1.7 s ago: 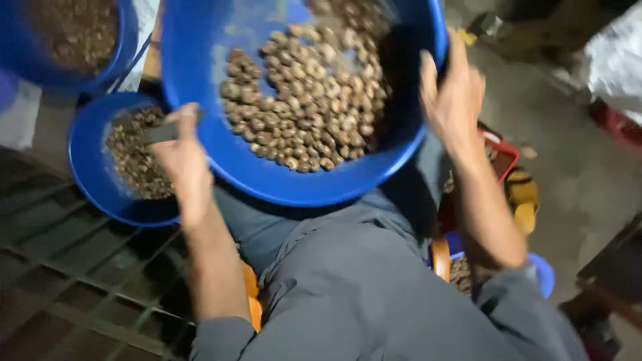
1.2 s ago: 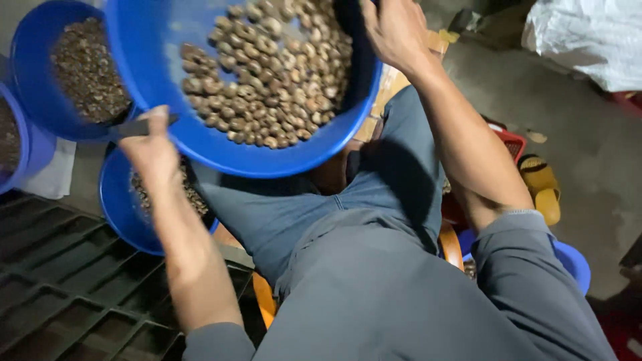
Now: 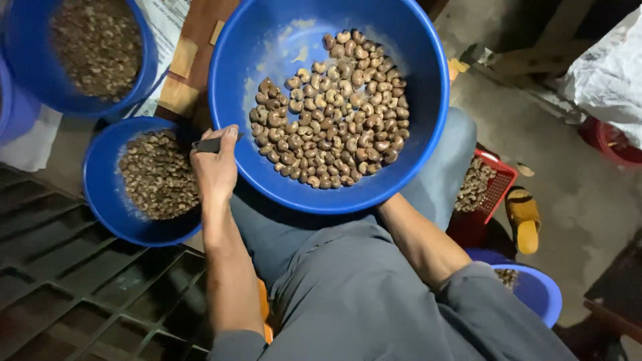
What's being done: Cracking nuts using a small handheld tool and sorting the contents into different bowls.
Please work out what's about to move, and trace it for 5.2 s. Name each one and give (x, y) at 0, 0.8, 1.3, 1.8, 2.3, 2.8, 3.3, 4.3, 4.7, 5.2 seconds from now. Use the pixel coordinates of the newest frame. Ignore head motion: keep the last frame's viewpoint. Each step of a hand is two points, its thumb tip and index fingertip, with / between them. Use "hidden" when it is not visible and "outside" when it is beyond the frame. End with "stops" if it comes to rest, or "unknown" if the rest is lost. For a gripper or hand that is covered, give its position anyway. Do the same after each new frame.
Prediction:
large blue basin of cashews: (329, 95) (340, 109) stops
small dark knife: (208, 145) (240, 193) (271, 165) (307, 131) (309, 137) (306, 137) (310, 136) (313, 143) (307, 138) (294, 119)
cashew nut: hidden hidden hidden (361, 123) (346, 131) (346, 126) (347, 128) (412, 139) hidden hidden
left hand: (233, 129)/(235, 127) (259, 175)/(262, 170) (242, 161)/(242, 149) (333, 117)/(340, 108) (336, 125)/(342, 119) (339, 126)/(345, 120) (344, 121)/(346, 116) (339, 126)/(345, 117) (331, 126)/(335, 125) (312, 111)/(315, 102)
right hand: (362, 192)/(368, 178) (395, 154)/(394, 151) (384, 131)/(383, 119) (361, 124)/(360, 112) (348, 132)/(348, 108) (347, 135)/(350, 109) (352, 125)/(346, 114) (420, 140)/(412, 128) (492, 213)/(496, 212) (496, 131)/(496, 122)

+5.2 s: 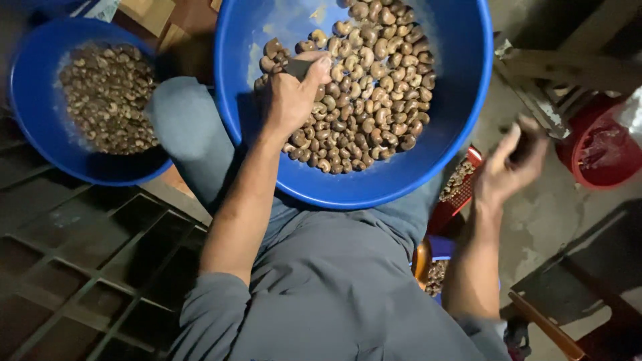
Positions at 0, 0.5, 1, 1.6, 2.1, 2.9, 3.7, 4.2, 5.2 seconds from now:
small dark knife: (299, 68) (297, 70) (293, 70) (305, 79) (303, 77) (307, 81) (302, 77) (312, 83) (315, 84)
left hand: (324, 64)/(327, 54) (320, 61)/(325, 56) (325, 59)/(333, 52) (344, 71)/(352, 62) (337, 67)/(347, 58) (336, 69)/(346, 63) (332, 68)/(342, 60) (336, 77)/(344, 69) (340, 77)/(347, 73)
right hand: (513, 132)/(515, 123) (341, 83)/(343, 70) (339, 82)/(343, 60) (355, 80)/(345, 52) (347, 78)/(345, 60) (349, 78)/(339, 71) (397, 81)/(391, 68) (487, 167)/(477, 167) (360, 120)/(366, 99)

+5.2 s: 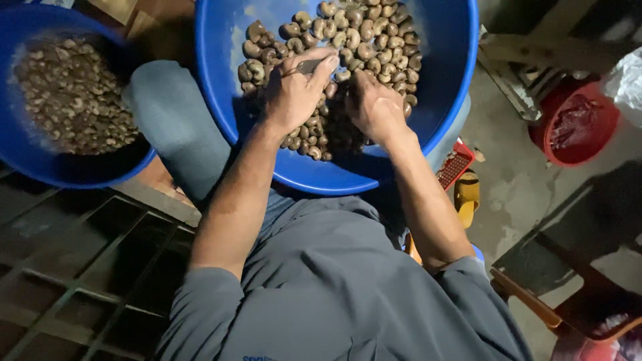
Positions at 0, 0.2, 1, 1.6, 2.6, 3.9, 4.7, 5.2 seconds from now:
right hand: (350, 105)/(355, 83) (337, 96)/(344, 79) (347, 61)/(344, 47) (347, 64)/(353, 48) (347, 69)/(357, 56) (341, 72)/(351, 61) stops

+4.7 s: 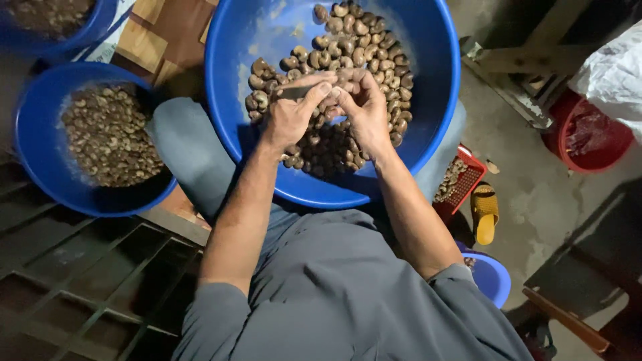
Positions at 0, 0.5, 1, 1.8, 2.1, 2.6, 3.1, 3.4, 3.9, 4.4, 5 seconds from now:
right hand: (332, 90)/(338, 80) (331, 92)/(335, 82) (344, 92)/(352, 80) (475, 159)/(490, 157) (429, 124)/(435, 108) (364, 125)/(369, 104) (338, 94)/(341, 71) (336, 94)/(339, 69) (331, 97)/(340, 74) (330, 96)/(356, 80) (340, 97)/(354, 85)

